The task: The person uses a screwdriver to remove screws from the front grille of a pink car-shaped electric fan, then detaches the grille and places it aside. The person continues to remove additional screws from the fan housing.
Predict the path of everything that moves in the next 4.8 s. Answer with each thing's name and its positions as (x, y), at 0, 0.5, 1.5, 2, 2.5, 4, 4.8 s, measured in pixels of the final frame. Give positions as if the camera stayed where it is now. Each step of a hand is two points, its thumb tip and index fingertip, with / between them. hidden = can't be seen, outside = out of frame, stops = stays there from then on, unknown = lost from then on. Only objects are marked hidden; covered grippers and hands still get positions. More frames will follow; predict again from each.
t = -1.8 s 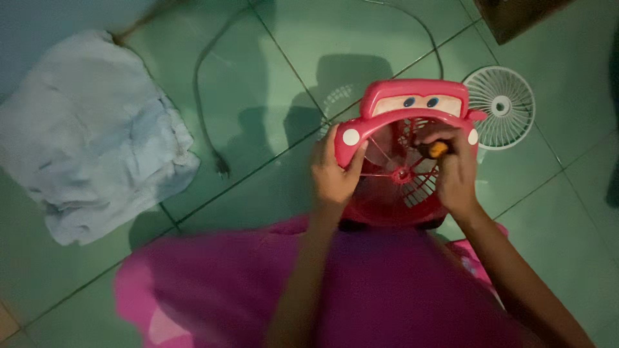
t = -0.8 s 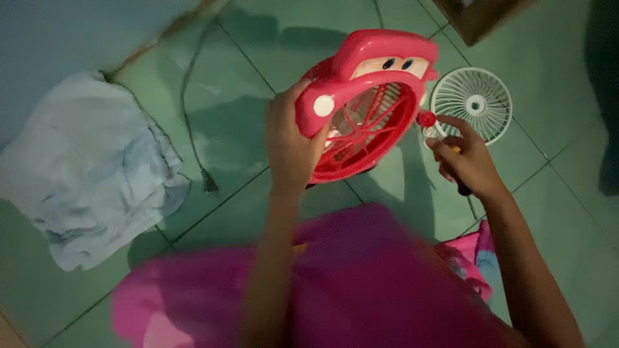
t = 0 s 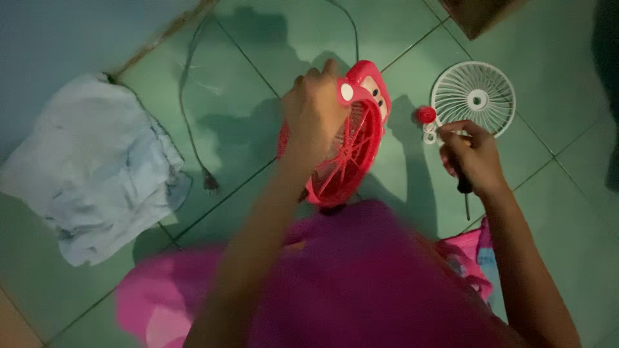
pink car-shaped electric fan: (339, 138) (334, 150) (337, 135) (337, 114) (344, 89) (307, 138) (336, 105)
black and orange screwdriver: (462, 177) (403, 120) (443, 164) (421, 149) (430, 44) (400, 158) (437, 182)
left hand: (339, 97)/(328, 76) (356, 124)/(347, 83) (300, 179)/(292, 168) (309, 161)/(290, 143) (307, 112)/(281, 68) (284, 175)/(242, 147) (295, 88)/(274, 87)
right hand: (445, 135)/(441, 134) (390, 134)/(384, 103) (400, 175)/(391, 172) (406, 149)/(406, 131) (408, 70)/(396, 20) (370, 153)/(374, 144) (418, 171)/(419, 170)

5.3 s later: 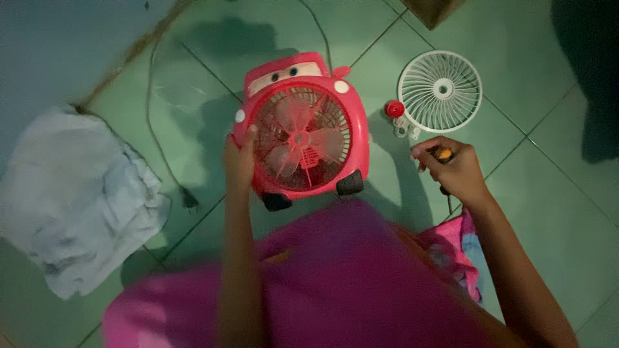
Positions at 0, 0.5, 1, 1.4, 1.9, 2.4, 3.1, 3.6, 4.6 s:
pink car-shaped electric fan: (301, 131) (308, 145) stops
black and orange screwdriver: (444, 174) (432, 173) (432, 167) (419, 181) (435, 158) (430, 170) (456, 161) (458, 171) (462, 166)
small metal screw: hidden hidden (397, 140) (389, 157) (367, 150) (369, 157) (371, 167) (363, 163) (368, 157)
left hand: (255, 128)/(244, 133) (262, 136)/(256, 137) (272, 134)/(228, 126) (393, 172)/(386, 153) (358, 157)/(364, 149) (344, 161)/(350, 155) (358, 168)/(368, 163) (354, 166)/(360, 162) (359, 160)/(363, 154)
right hand: (418, 153)/(417, 154) (405, 149)/(406, 151) (405, 141)/(405, 141) (394, 156)/(395, 159) (451, 133)/(448, 133) (441, 166)/(424, 173) (455, 150)/(450, 163) (446, 157)/(444, 166) (450, 154)/(447, 165)

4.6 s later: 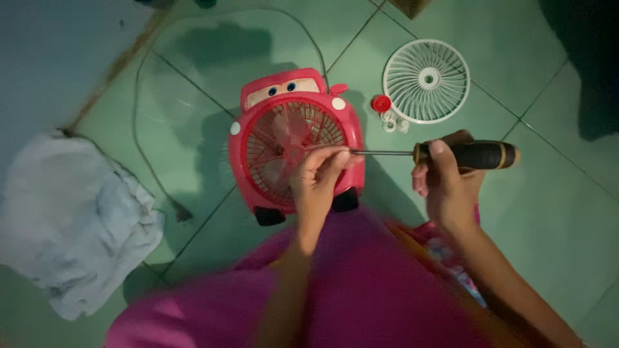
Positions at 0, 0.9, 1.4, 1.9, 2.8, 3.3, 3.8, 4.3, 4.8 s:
pink car-shaped electric fan: (295, 145) (295, 145) (295, 145) (295, 145) (295, 145) (311, 150) (304, 155) (298, 155) (298, 155)
black and orange screwdriver: (447, 155) (467, 145) (464, 143) (463, 144) (436, 132) (374, 129) (331, 148) (329, 133) (323, 129)
left hand: (343, 156)/(347, 149) (376, 98)/(378, 95) (370, 96)/(377, 92) (371, 99)/(377, 92) (240, 113)/(212, 111) (272, 137)/(249, 131) (277, 155)/(248, 148) (275, 154)/(247, 145) (275, 151)/(248, 141)
right hand: (434, 143)/(432, 155) (462, 135)/(456, 144) (456, 133)/(450, 143) (455, 135)/(450, 144) (453, 120)/(430, 130) (365, 129)/(374, 122) (320, 157)/(331, 136) (315, 136)/(324, 120) (308, 132)/(323, 121)

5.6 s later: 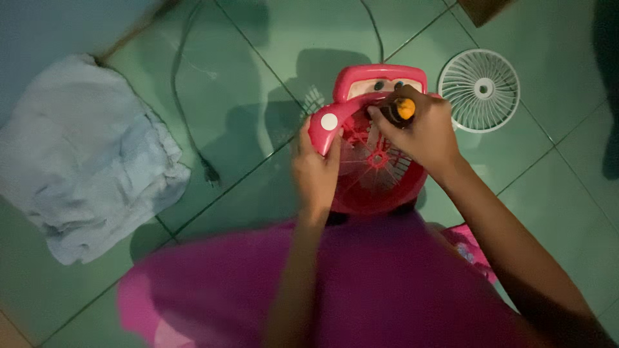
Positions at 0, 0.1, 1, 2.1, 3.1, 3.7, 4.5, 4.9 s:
left hand: (339, 135)/(309, 117) (338, 133)/(310, 116) (340, 130)/(312, 114) (318, 132)/(296, 126) stops
right hand: (372, 112)/(389, 104) (371, 111)/(389, 104) (370, 111)/(386, 102) (362, 128)/(331, 112) (343, 112)/(331, 101) (357, 125)/(340, 112) (344, 113)/(337, 99) (354, 124)/(333, 113)

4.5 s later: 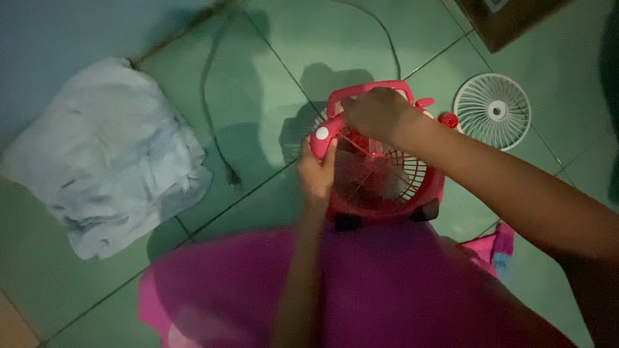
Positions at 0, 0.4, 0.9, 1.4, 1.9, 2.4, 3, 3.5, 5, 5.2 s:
right hand: (360, 122)/(353, 109) (368, 132)/(349, 121) (352, 120)/(371, 118) (369, 123)/(354, 110) (358, 137)/(350, 104) (368, 127)/(356, 117) (353, 120)/(373, 91) (362, 128)/(363, 115) (375, 128)/(363, 113) (381, 148)/(360, 129)

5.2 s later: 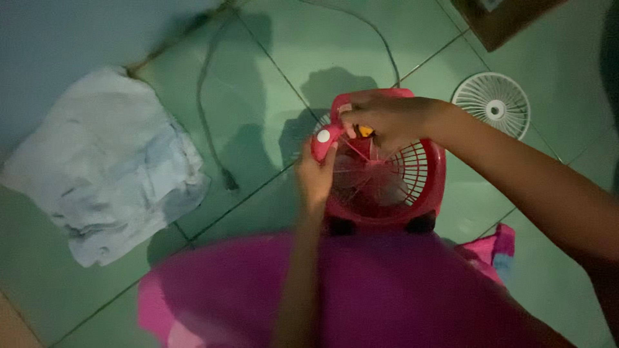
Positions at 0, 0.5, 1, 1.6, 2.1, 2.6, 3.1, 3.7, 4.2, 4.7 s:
left hand: (332, 143)/(313, 135) (333, 143)/(314, 134) (333, 145)/(304, 125) (333, 149)/(318, 132) (334, 149)/(319, 133) (326, 143)/(304, 127) (329, 145)/(307, 140) (334, 144)/(318, 138) stops
right hand: (375, 151)/(353, 133) (360, 125)/(350, 110) (356, 135)/(354, 112) (353, 138)/(357, 116) (364, 143)/(355, 119) (361, 127)/(374, 101) (367, 130)/(373, 116) (377, 158)/(349, 137) (356, 125)/(366, 102) (375, 143)/(366, 117)

